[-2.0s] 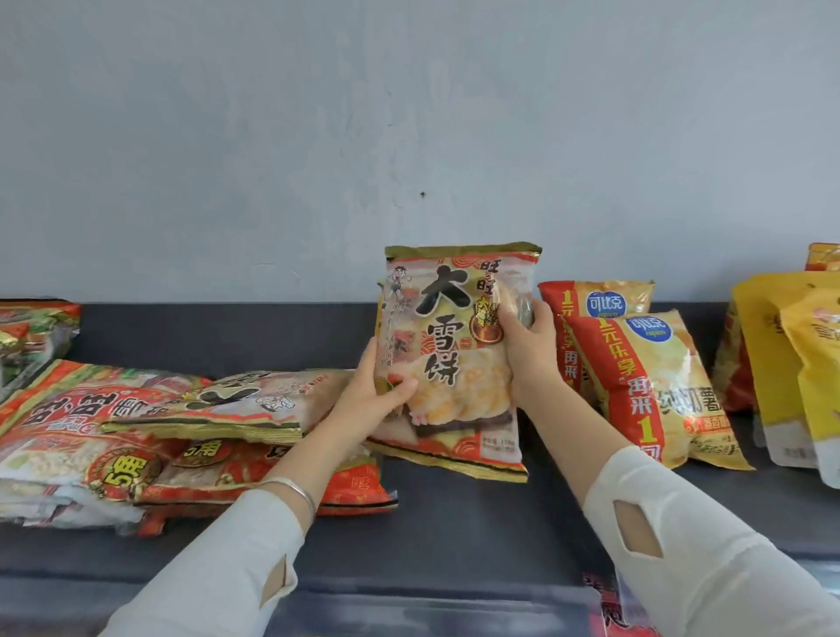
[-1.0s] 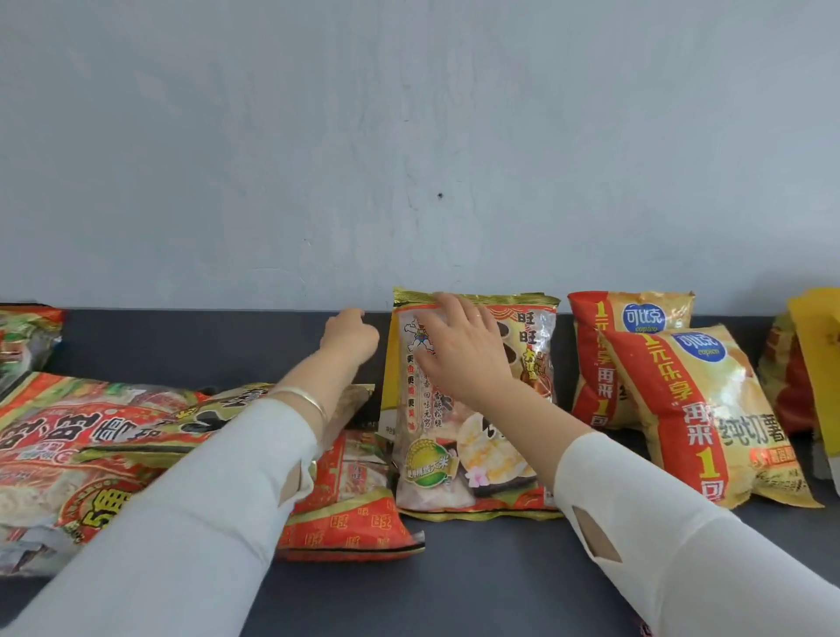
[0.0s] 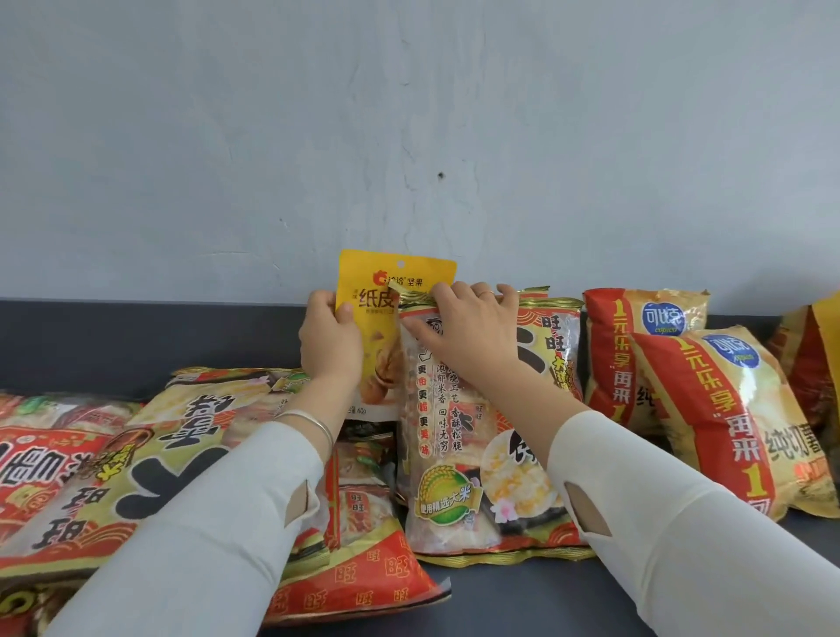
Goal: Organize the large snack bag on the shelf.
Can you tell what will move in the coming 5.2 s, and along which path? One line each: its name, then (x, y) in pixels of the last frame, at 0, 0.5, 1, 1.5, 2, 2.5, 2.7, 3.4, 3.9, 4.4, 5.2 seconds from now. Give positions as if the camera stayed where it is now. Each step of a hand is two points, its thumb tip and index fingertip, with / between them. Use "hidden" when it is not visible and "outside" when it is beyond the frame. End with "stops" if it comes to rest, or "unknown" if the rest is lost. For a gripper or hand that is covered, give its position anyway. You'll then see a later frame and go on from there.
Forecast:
yellow walnut pouch: (383, 335) (319, 305) (418, 321) (799, 349) outside outside outside outside outside outside outside
bunch of yellow walnut pouches: (829, 348) (829, 348) (829, 348) (829, 348) (829, 348) (829, 348) (829, 348) (829, 348) (829, 348) (829, 348) (752, 365)
left hand: (337, 299)/(335, 301) (235, 265)/(239, 266) (375, 290)/(340, 269) (813, 398)/(715, 341) outside outside outside outside outside outside outside/(781, 349)
right hand: (408, 314)/(440, 302) (400, 303)/(419, 278) (481, 287)/(471, 311) outside outside outside outside outside outside outside outside

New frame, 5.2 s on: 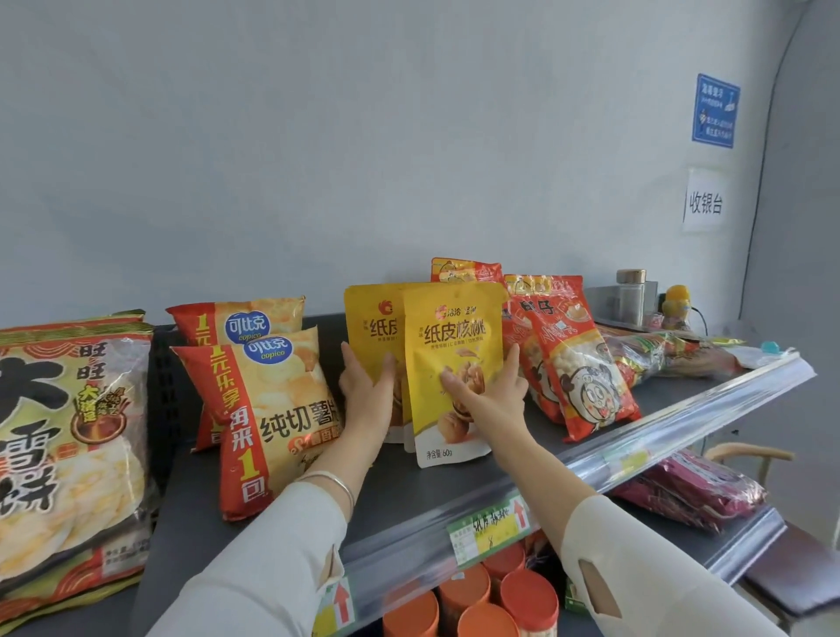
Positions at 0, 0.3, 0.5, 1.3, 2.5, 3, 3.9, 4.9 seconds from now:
left hand: (388, 349)/(342, 339) (404, 350)/(360, 338) (410, 353)/(366, 352) (388, 360)/(356, 354) (456, 412)/(398, 358) (454, 414)/(398, 357) (422, 378)/(376, 349) (396, 325)/(341, 294)
right hand: (439, 370)/(515, 343) (445, 365)/(504, 349) (448, 366)/(502, 348) (463, 358)/(482, 357) (485, 374)/(491, 371) (492, 348)/(490, 351) (496, 353)/(516, 329) (443, 312)/(455, 275)

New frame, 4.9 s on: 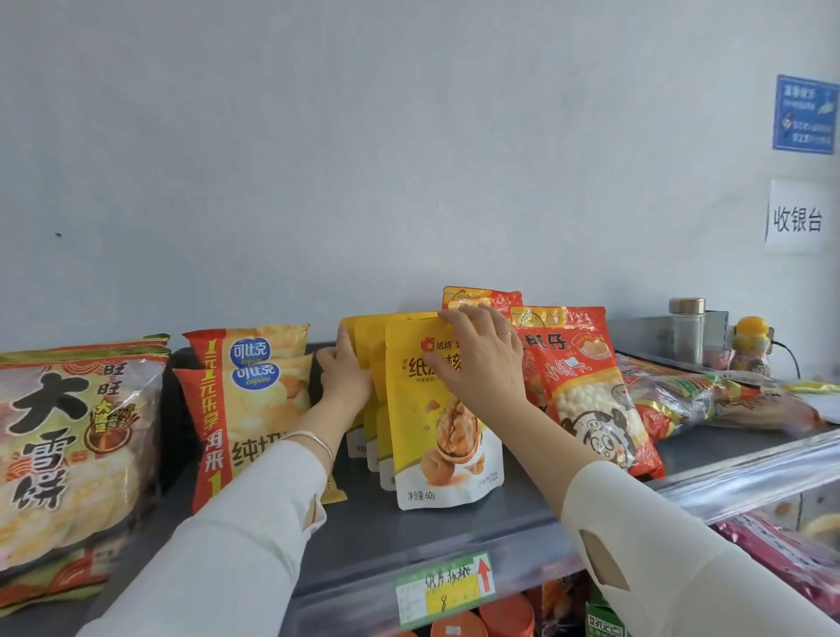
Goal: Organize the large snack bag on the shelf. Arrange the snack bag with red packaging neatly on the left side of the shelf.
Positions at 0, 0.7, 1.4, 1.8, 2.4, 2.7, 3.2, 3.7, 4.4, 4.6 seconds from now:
left hand: (388, 355)/(339, 323) (298, 399)/(294, 374) outside outside outside outside outside outside outside outside
right hand: (423, 345)/(442, 306) (353, 413)/(359, 390) outside outside outside outside outside/(89, 380) outside outside/(55, 438) (35, 467)/(154, 406)

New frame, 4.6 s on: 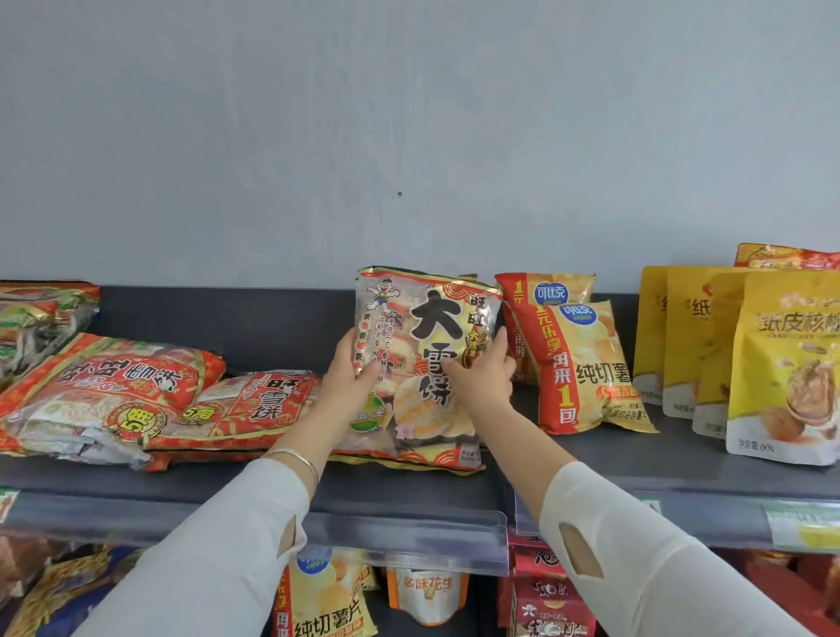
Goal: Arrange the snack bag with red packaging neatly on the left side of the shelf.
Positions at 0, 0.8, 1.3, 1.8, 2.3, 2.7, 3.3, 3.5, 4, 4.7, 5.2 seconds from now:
red rice cracker bag: (247, 414) (247, 414) (259, 419) (294, 420) (304, 402) (270, 371) (306, 347) (303, 352) (283, 347) (245, 280) (245, 280)
red rice cracker bag: (108, 397) (108, 397) (108, 397) (108, 397) (108, 397) (108, 397) (108, 397) (108, 397) (108, 397) (114, 417) (128, 346)
left hand: (379, 360)/(361, 326) (368, 427)/(354, 376) (303, 398)/(309, 376) (249, 389)/(230, 372) (245, 368)/(244, 335) (194, 334)/(179, 291) (245, 360)/(236, 317) (259, 389)/(258, 344) (260, 388)/(258, 355) (88, 375)/(78, 355) (71, 322)/(50, 286)
right hand: (443, 358)/(501, 328) (399, 423)/(399, 356) (330, 405)/(319, 380) (269, 396)/(306, 388) (282, 378)/(332, 368) (275, 348)/(315, 353) (314, 326)/(336, 312) (304, 348)/(338, 329) (298, 347)/(333, 327) (118, 365)/(189, 358) (133, 304)/(234, 318)

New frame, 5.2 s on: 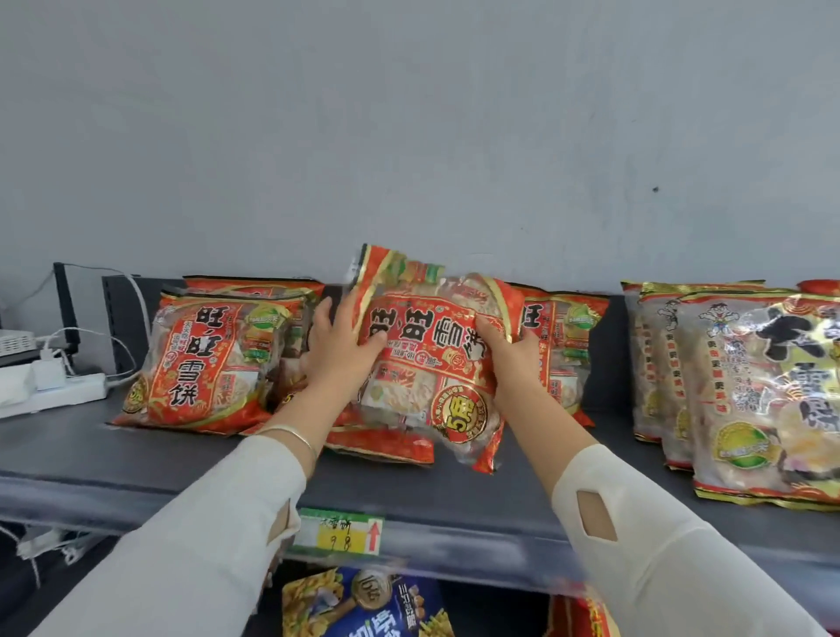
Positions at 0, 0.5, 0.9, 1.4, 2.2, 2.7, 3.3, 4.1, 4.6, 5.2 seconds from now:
red rice cracker bag: (433, 355) (492, 336) (519, 367) (517, 367) (528, 364) stops
red rice cracker bag: (367, 440) (367, 440) (367, 440) (367, 440) (364, 408) (348, 406) (339, 380) (480, 378) (546, 375) (515, 395)
left hand: (382, 327)/(351, 287) (476, 337)/(395, 337) (497, 365)/(447, 310) (481, 364)/(446, 327) (367, 384)/(358, 362) (313, 377)/(306, 376) (296, 368)/(287, 370) (430, 346)/(411, 340) (503, 337)/(474, 342) (477, 362)/(445, 360)
right hand: (465, 310)/(509, 325) (553, 327)/(578, 357) (549, 348)/(591, 348) (567, 369)/(597, 357) (394, 392)/(394, 368) (381, 381)/(416, 372) (362, 336)/(382, 342) (554, 319)/(575, 318) (639, 319)/(646, 327) (582, 358)/(594, 365)

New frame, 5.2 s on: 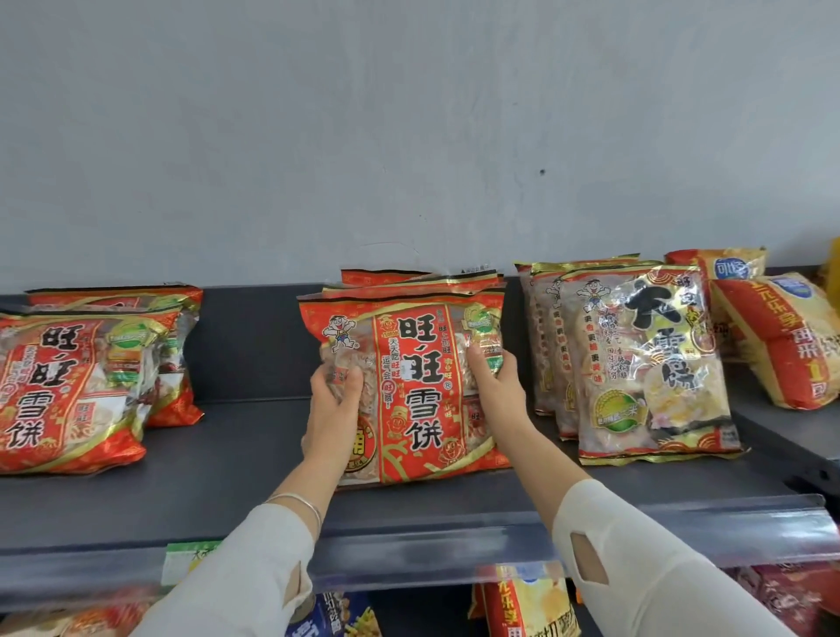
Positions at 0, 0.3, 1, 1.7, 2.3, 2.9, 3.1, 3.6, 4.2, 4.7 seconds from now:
red rice cracker bag: (409, 387) (412, 386) (498, 396) stops
left hand: (360, 359)/(338, 358) (358, 371)/(315, 342) (812, 481)/(808, 477) outside outside outside outside outside outside outside
right hand: (472, 343)/(489, 348) (472, 347)/(502, 341) outside outside outside outside outside outside outside outside

